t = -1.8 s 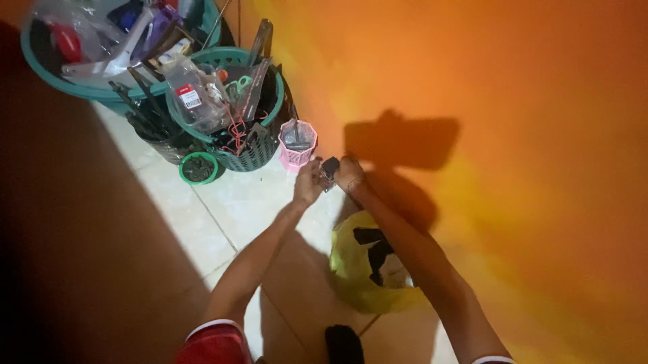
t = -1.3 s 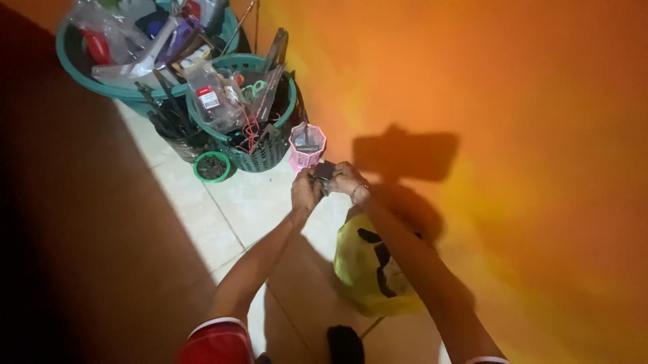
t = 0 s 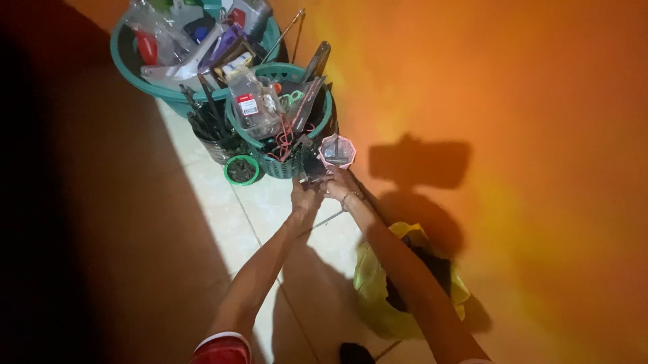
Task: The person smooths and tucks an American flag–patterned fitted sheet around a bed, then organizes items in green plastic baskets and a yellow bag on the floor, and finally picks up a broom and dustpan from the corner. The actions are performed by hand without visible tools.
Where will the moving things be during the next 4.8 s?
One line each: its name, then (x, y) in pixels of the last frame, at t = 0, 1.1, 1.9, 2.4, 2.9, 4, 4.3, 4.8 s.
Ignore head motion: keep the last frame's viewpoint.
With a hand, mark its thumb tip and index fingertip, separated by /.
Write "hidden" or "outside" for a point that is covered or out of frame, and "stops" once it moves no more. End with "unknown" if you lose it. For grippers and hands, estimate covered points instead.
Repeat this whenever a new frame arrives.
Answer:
small metal nails: hidden hidden (309, 208) (297, 205) (291, 199) (289, 194) (285, 194) (290, 192)
left hand: (326, 183)/(311, 174) (318, 172)/(316, 173) (316, 200)/(314, 197) (299, 214)/(303, 202) (298, 194)/(298, 196) (295, 188)/(294, 190) (286, 188)/(288, 196) (303, 191)/(301, 192)
right hand: (318, 185)/(322, 166) (335, 189)/(330, 186) (332, 207)/(333, 213) (337, 214)/(342, 211) (343, 200)/(345, 205) (345, 204)/(348, 202) (349, 212)/(354, 206) (342, 217)/(344, 216)

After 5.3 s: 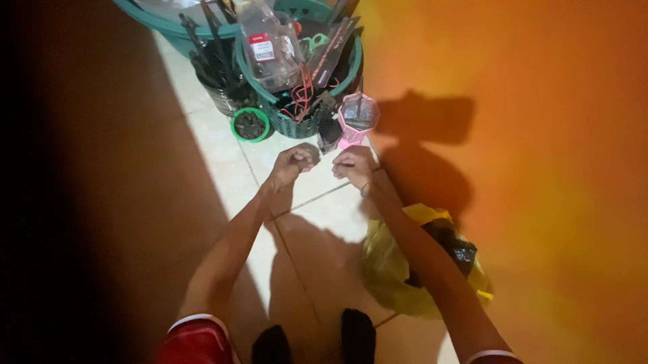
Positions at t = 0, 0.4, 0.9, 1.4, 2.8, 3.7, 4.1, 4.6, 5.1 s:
small metal nails: (301, 159) (308, 150) (316, 141) (315, 148) (306, 150) (302, 149) (298, 148) (297, 115) hidden
clear plastic packet with red label: (271, 49) (271, 49) (271, 49) (271, 49) (271, 49) (271, 49) (271, 49) (271, 49) (272, 71)
left hand: (312, 159)/(311, 155) (324, 156)/(320, 145) (322, 149)/(316, 136) (315, 150)/(312, 140) (309, 150)/(303, 134) (303, 158)/(307, 144) (298, 152)/(299, 135) (291, 112)/(291, 108) (265, 56)/(256, 59)
right hand: (334, 168)/(335, 162) (334, 145)/(335, 137) (325, 138)/(324, 128) (321, 144)/(321, 135) (317, 152)/(317, 140) (314, 155)/(310, 149) (314, 157)/(306, 156) (307, 120)/(303, 114) (277, 57)/(269, 53)

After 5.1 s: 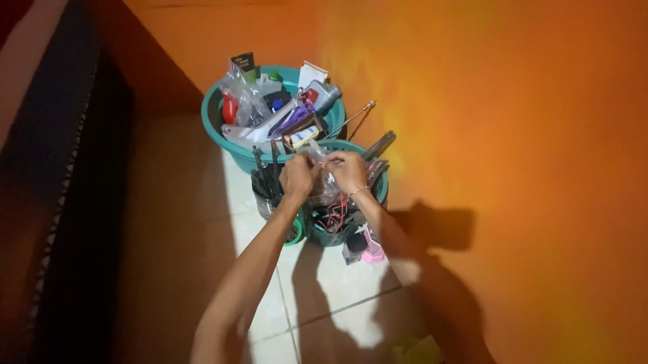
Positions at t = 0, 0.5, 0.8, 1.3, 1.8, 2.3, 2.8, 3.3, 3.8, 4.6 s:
yellow plastic bag with contents: (417, 352) (417, 352) (417, 352) (417, 352) (447, 356) (438, 336) (397, 275) (358, 288) stops
clear plastic packet with red label: (323, 174) (323, 175) (324, 174) (321, 156) stops
left hand: (319, 163)/(311, 165) (313, 157)/(313, 162) (310, 155)/(311, 159) (353, 180)/(352, 181) (475, 313)/(474, 300) (456, 277)/(460, 277) (417, 223)/(415, 216) (331, 184)/(314, 152) outside unknown
right hand: (327, 165)/(322, 162) (326, 159)/(322, 157) (327, 155)/(323, 150) (380, 181)/(374, 180) (512, 314)/(512, 297) (506, 345)/(502, 343) (447, 270)/(448, 265) (421, 229)/(421, 201) (181, 122)/(164, 42) unknown

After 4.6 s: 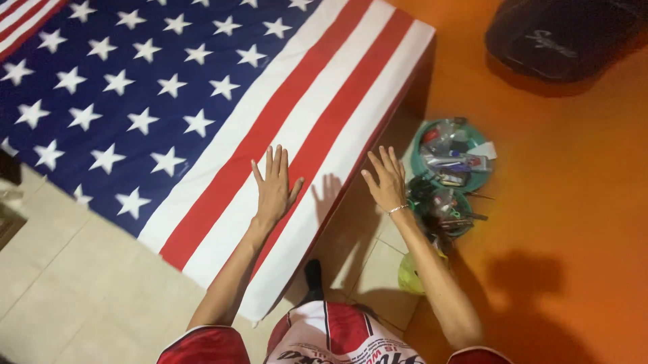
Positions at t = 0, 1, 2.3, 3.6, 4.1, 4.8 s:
left hand: (305, 180)/(286, 151) (92, 343)/(31, 342) outside outside outside outside
right hand: (362, 173)/(368, 155) (189, 253)/(182, 236) outside outside outside outside

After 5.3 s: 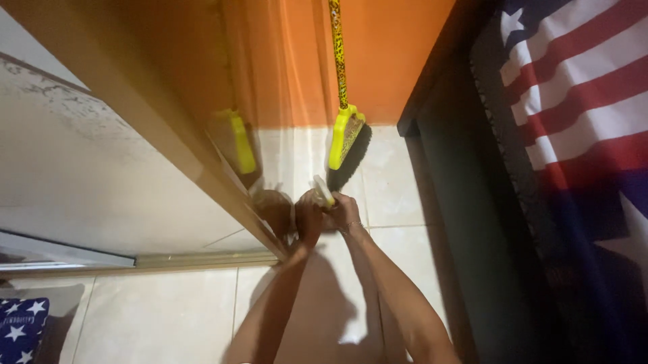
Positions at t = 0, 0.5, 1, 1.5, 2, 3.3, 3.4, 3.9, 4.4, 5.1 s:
clear spray bottle with yellow nozzle: (320, 199) (334, 213) (469, 258) hidden hidden hidden hidden hidden hidden hidden
left hand: (320, 206)/(317, 199) (327, 215)/(327, 201) (446, 262)/(422, 214) unknown
right hand: (320, 210)/(323, 199) (343, 208)/(337, 203) (434, 221)/(430, 210) unknown

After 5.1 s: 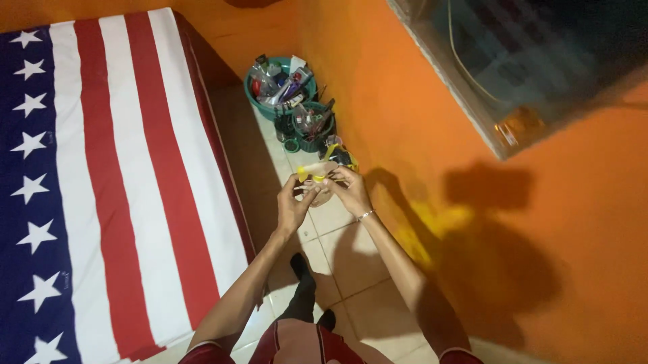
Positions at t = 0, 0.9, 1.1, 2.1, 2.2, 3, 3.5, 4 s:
clear spray bottle with yellow nozzle: (317, 184) (297, 134) (298, 138) (300, 148) (300, 148) (301, 152) stops
left hand: (321, 187)/(311, 173) (298, 133)/(292, 128) (297, 139)/(292, 135) (299, 148)/(296, 143) (299, 149)/(296, 144) (291, 152)/(287, 144) (289, 153)/(281, 145) (284, 134)/(274, 124)
right hand: (322, 178)/(327, 169) (299, 128)/(301, 124) (299, 132)/(300, 129) (303, 145)/(303, 143) (304, 147)/(304, 144) (303, 154)/(303, 152) (298, 148)/(297, 140) (297, 129)/(298, 122)

